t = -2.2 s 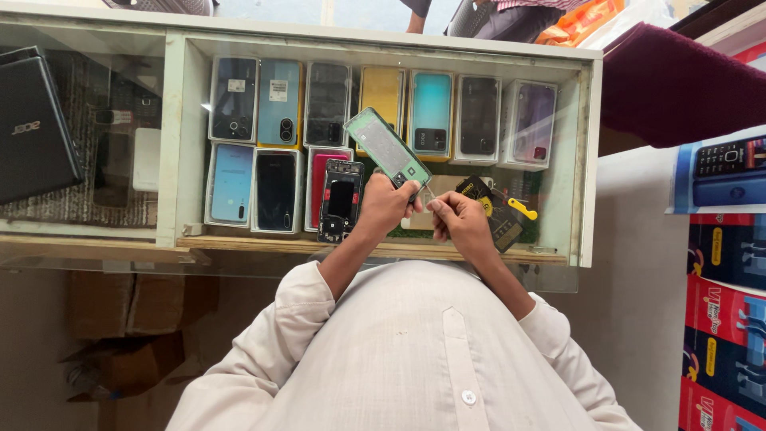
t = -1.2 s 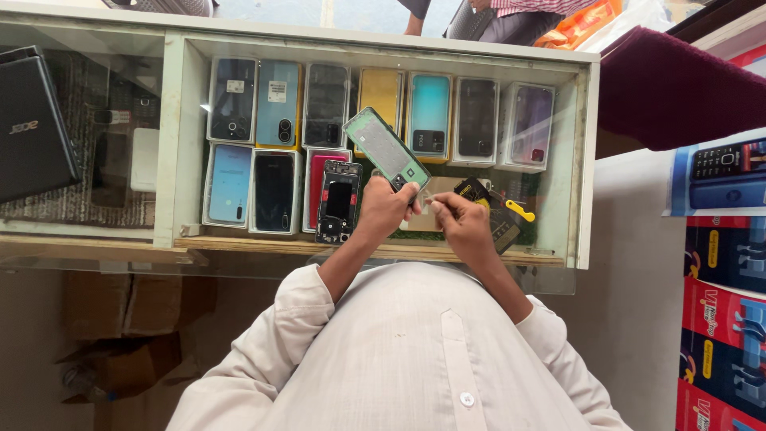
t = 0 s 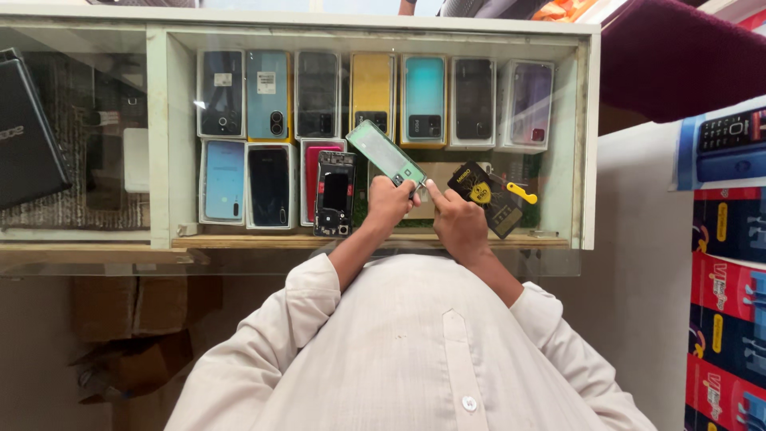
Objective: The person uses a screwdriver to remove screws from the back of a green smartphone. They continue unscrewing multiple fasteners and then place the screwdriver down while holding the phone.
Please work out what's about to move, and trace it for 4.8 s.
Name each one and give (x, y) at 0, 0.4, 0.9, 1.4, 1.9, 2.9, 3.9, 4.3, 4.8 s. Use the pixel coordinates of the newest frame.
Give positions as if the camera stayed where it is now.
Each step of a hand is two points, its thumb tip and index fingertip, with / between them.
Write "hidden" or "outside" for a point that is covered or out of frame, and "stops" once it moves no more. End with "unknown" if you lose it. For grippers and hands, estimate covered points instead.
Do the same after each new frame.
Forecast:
right hand: (438, 205)/(427, 180) (438, 197)/(429, 169) (448, 191)/(438, 164) (443, 207)/(430, 174) (438, 195)/(430, 169) (442, 194)/(432, 159) stops

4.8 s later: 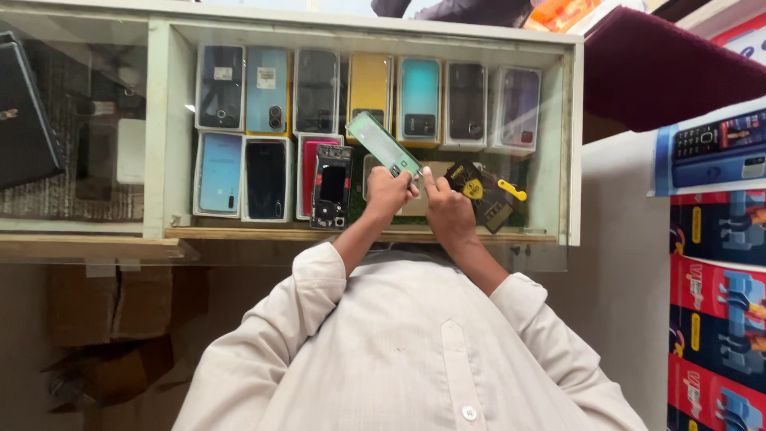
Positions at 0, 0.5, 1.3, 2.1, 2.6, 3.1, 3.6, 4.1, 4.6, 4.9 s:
green phone back cover: (384, 146) (382, 146) (382, 147) (384, 145) (397, 153) stops
thin metal screwdriver tool: (423, 177) (421, 178) (426, 172) (440, 174) (477, 200) (467, 209) (441, 217) (439, 218) stops
left hand: (411, 170)/(417, 181) (411, 170)/(417, 181) (412, 169)/(419, 178) (412, 168)/(419, 176) (415, 174)/(419, 191) stops
right hand: (433, 192)/(424, 160) (433, 192)/(422, 161) (434, 188)/(425, 155) (439, 175)/(435, 159) (482, 189)/(474, 171) (447, 195)/(445, 189) (428, 195)/(432, 195) stops

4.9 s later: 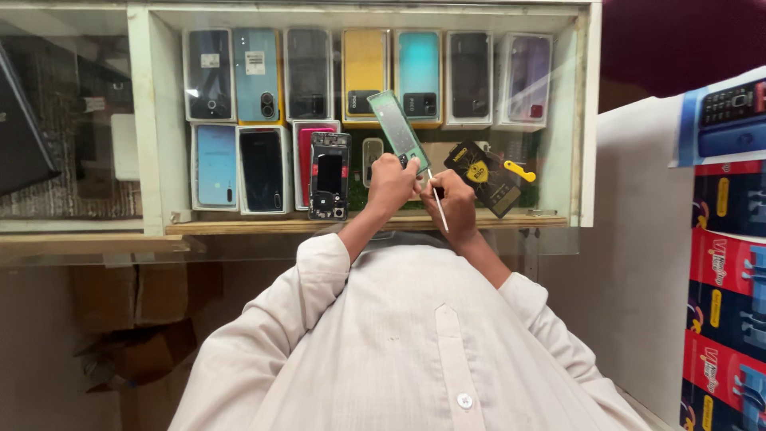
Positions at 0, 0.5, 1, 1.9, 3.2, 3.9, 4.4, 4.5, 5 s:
thin metal screwdriver tool: (438, 201) (440, 203) (436, 200) (435, 203) (435, 200) (436, 198) (434, 197) (437, 193) (476, 187)
right hand: (425, 179)/(432, 180) (425, 179)/(432, 178) (422, 178)/(431, 179) (420, 179)/(430, 181) (420, 175)/(430, 178) (419, 174)/(431, 176) (418, 167)/(431, 171) (421, 166)/(432, 170) (493, 178)/(461, 180)

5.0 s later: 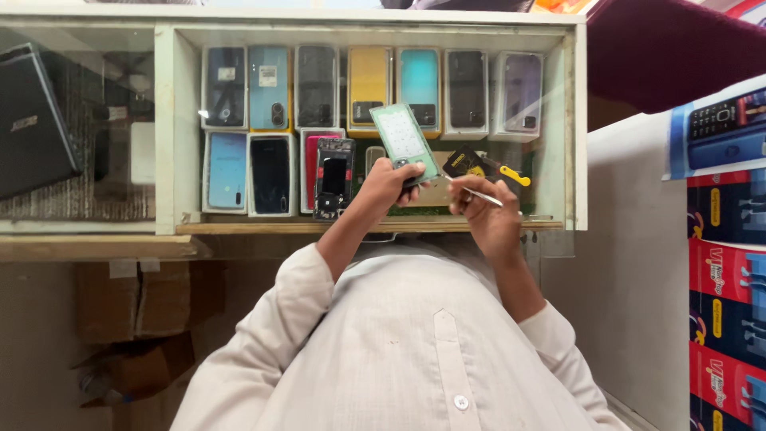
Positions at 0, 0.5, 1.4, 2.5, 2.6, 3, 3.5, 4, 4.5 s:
green phone back cover: (405, 144) (415, 136) (419, 141) (399, 141) (390, 138) (368, 137) (362, 143) (359, 143) (367, 142)
thin metal screwdriver tool: (474, 192) (480, 197) (493, 195) (476, 188) (467, 186) (441, 183) (424, 187) (425, 189) (433, 180)
left hand: (421, 165)/(426, 177) (431, 167)/(432, 178) (445, 174)/(445, 187) (426, 171)/(428, 184) (419, 169)/(422, 185) (394, 169)/(398, 185) (380, 174)/(383, 188) (382, 174)/(387, 187) (389, 174)/(393, 188)
right hand: (490, 183)/(459, 185) (503, 200)/(494, 197) (497, 192)/(503, 189) (469, 189)/(474, 181) (460, 190)/(467, 180) (434, 186)/(440, 178) (421, 188)/(423, 181) (424, 191)/(423, 184) (432, 181)/(433, 177)

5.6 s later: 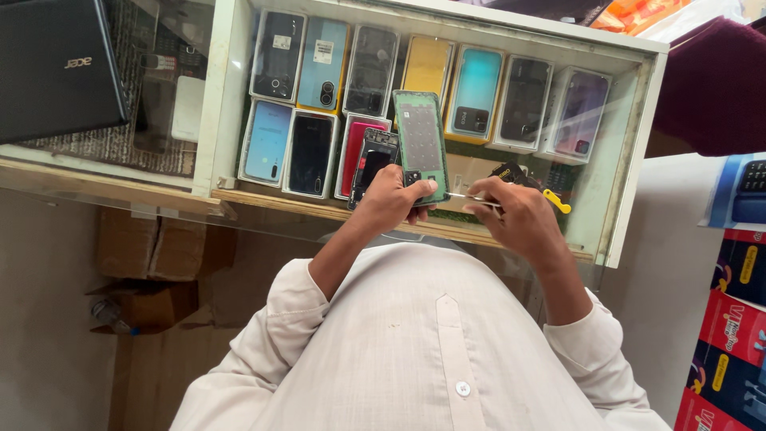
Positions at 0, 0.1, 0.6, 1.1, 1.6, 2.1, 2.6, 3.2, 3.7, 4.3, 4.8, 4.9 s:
green phone back cover: (421, 146) (421, 146) (422, 146) (424, 153) (425, 154) (424, 154) (422, 154) (426, 155) (421, 162) (420, 165) (423, 160) (425, 159)
left hand: (434, 183)/(433, 197) (434, 182)/(433, 196) (433, 184)/(430, 199) (432, 189)/(430, 202) (433, 192)/(431, 201) (433, 191)/(431, 198) (430, 195)/(434, 187) (436, 205)/(450, 188) (427, 202)/(444, 185) (422, 205)/(442, 181) (430, 205)/(448, 181) (431, 205)/(449, 180)

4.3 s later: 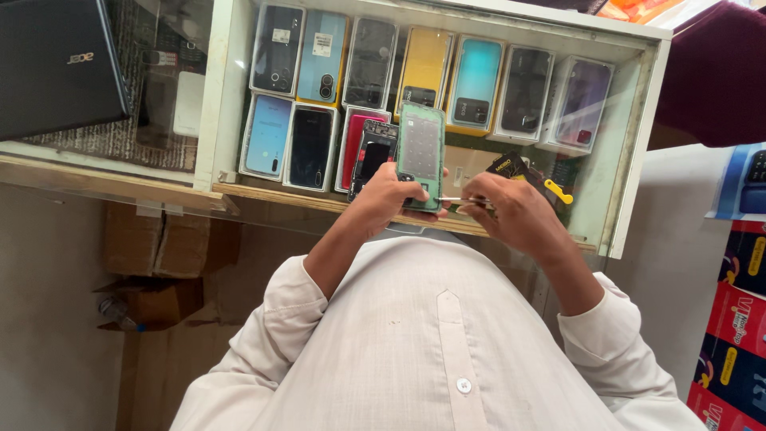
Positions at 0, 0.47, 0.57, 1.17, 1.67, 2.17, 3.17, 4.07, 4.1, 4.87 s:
thin metal screwdriver tool: (466, 201) (468, 197) (469, 197) (468, 195) (469, 192) (467, 195) (472, 198) (469, 202) (470, 203) (483, 193)
left hand: (422, 197)/(443, 173) (430, 197)/(448, 173) (431, 196)/(449, 172) (431, 195)/(447, 171) (438, 192)/(447, 171) (433, 194)/(445, 173) (435, 199)/(450, 177) (429, 200)/(445, 178) (429, 201)/(445, 179) (421, 179)/(438, 168)
right hand: (468, 204)/(468, 195) (472, 197)/(475, 193) (471, 199)/(474, 192) (468, 202)/(470, 195) (472, 195)/(472, 188) (471, 198)/(474, 193) (475, 203)/(479, 198) (465, 206)/(464, 196) (466, 207)/(466, 197) (477, 191)/(475, 188)

